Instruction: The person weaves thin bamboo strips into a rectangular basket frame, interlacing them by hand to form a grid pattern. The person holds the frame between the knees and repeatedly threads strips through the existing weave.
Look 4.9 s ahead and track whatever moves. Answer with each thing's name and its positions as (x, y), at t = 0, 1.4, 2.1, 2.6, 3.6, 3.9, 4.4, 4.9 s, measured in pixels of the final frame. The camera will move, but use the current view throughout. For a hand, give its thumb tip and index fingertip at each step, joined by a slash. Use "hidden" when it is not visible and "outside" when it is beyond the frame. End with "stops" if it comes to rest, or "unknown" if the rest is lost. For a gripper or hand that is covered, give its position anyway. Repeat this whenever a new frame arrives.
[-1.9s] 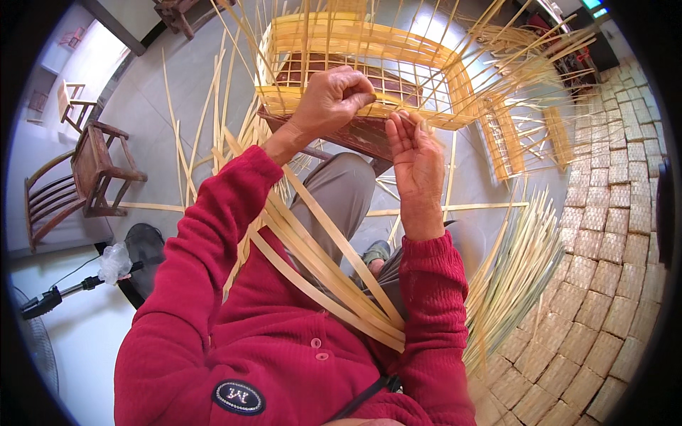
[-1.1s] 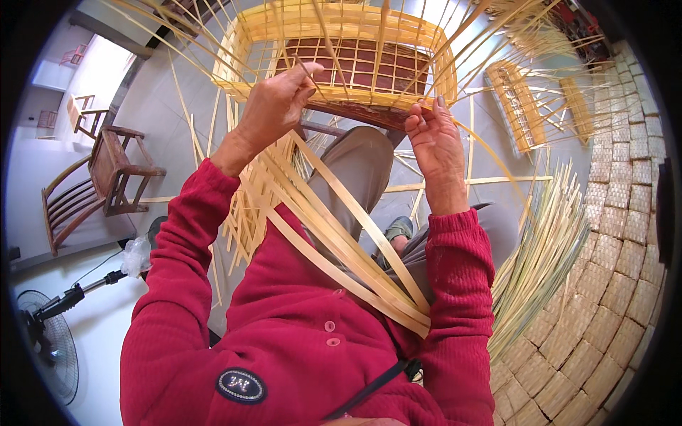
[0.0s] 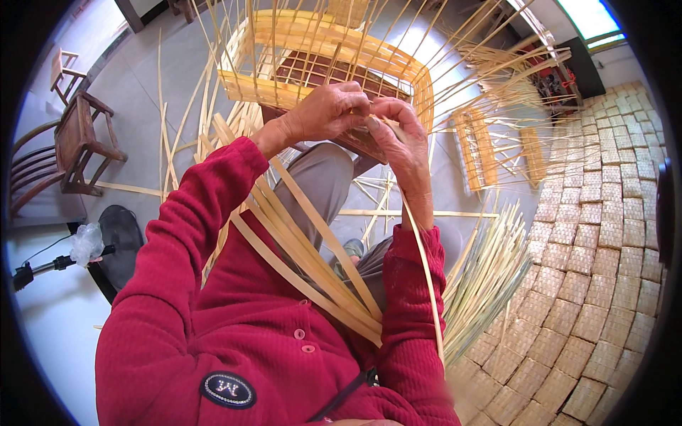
rectangular woven bamboo basket frame: (330, 72) (333, 77) (335, 82) (346, 91) (347, 97) (347, 91) (334, 67) (327, 58)
long thin bamboo weaving strip: (420, 245) hidden (439, 89) (449, 199) (431, 125) (434, 120) (425, 113) (410, 163)
left hand: (364, 122)/(363, 113) (350, 102)/(366, 84) (359, 138)/(370, 124) (359, 132)/(362, 126) (327, 147)/(341, 137) (331, 134)/(341, 125) (320, 116)/(322, 111) (323, 125)/(325, 114)
right hand: (372, 121)/(376, 108) (416, 149)/(454, 113) (389, 155)/(383, 140) (379, 141)/(379, 139) (353, 136)/(361, 134) (353, 126)/(357, 125) (359, 121)/(363, 116) (379, 105)/(366, 98)

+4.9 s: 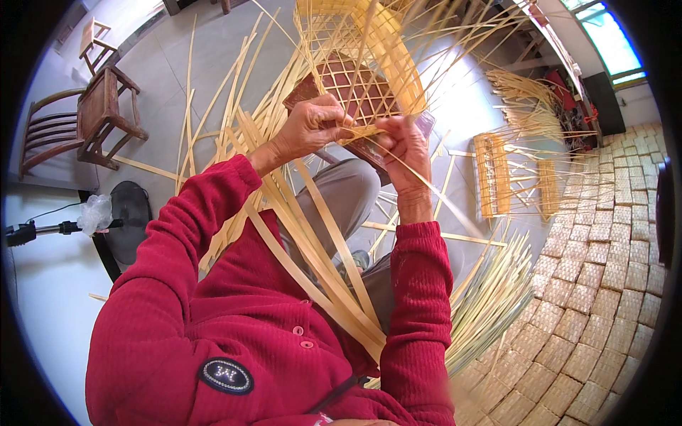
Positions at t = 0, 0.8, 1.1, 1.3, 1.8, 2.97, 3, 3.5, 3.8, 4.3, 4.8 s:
rectangular woven bamboo basket frame: (357, 69) (358, 75) (365, 73) (366, 70) (365, 75) (357, 82) (357, 80) (362, 80) (378, 95) (376, 88) (369, 96)
long thin bamboo weaving strip: (426, 183) (409, 243) (415, 225) (429, 222) (462, 112) (421, 145) (421, 144) (404, 140) (406, 146) (409, 151) (423, 151)
left hand: (346, 134)/(349, 124) (347, 137)/(353, 127) (348, 137)/(351, 126) (351, 134)/(353, 123) (353, 129)/(348, 124) (305, 106)/(304, 102) (304, 106)/(307, 100) (326, 93)/(313, 64) (329, 80)/(335, 71) (372, 135)/(379, 120) (372, 136)/(372, 131)
right hand: (403, 122)/(391, 114) (394, 122)/(393, 113) (436, 120)/(426, 103) (432, 115)/(422, 102) (468, 139)/(454, 134) (409, 137)/(407, 131) (410, 138)/(408, 132) (411, 145)/(409, 138) (414, 151)/(409, 144) (397, 145)/(395, 138) (391, 139)/(385, 135)

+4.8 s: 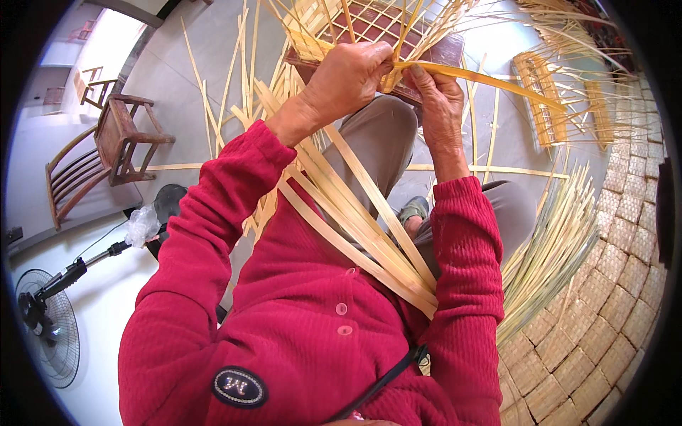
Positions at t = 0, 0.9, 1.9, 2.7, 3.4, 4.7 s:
rectangular woven bamboo basket frame: (373, 23) (369, 31) (383, 11) (387, 1) outside outside
long thin bamboo weaving strip: (458, 72) (477, 80) (438, 46) (455, 70) (419, 140) hidden
left hand: (391, 66)/(390, 60) (369, 85)/(371, 82) (367, 81)/(371, 65) (350, 61)/(350, 55) (358, 62)/(359, 53) (338, 50)/(326, 49)
right hand: (415, 65)/(408, 63) (387, 79)/(414, 82) (380, 71)/(392, 69) (437, 54)/(422, 52) (402, 52)/(397, 56) (406, 43)/(416, 31)

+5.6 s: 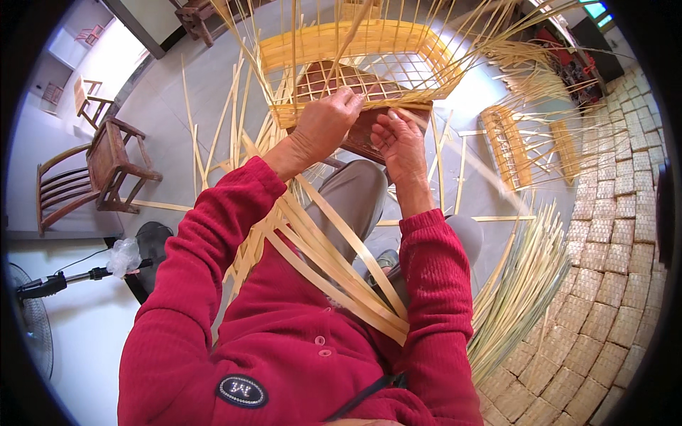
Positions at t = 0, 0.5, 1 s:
long thin bamboo weaving strip: hidden (407, 128) (396, 150)
left hand: (349, 114)/(359, 98) (356, 114)/(353, 108) (346, 121)/(346, 115)
right hand: (392, 115)/(390, 111) (415, 111)/(393, 109) (399, 134)/(392, 106)

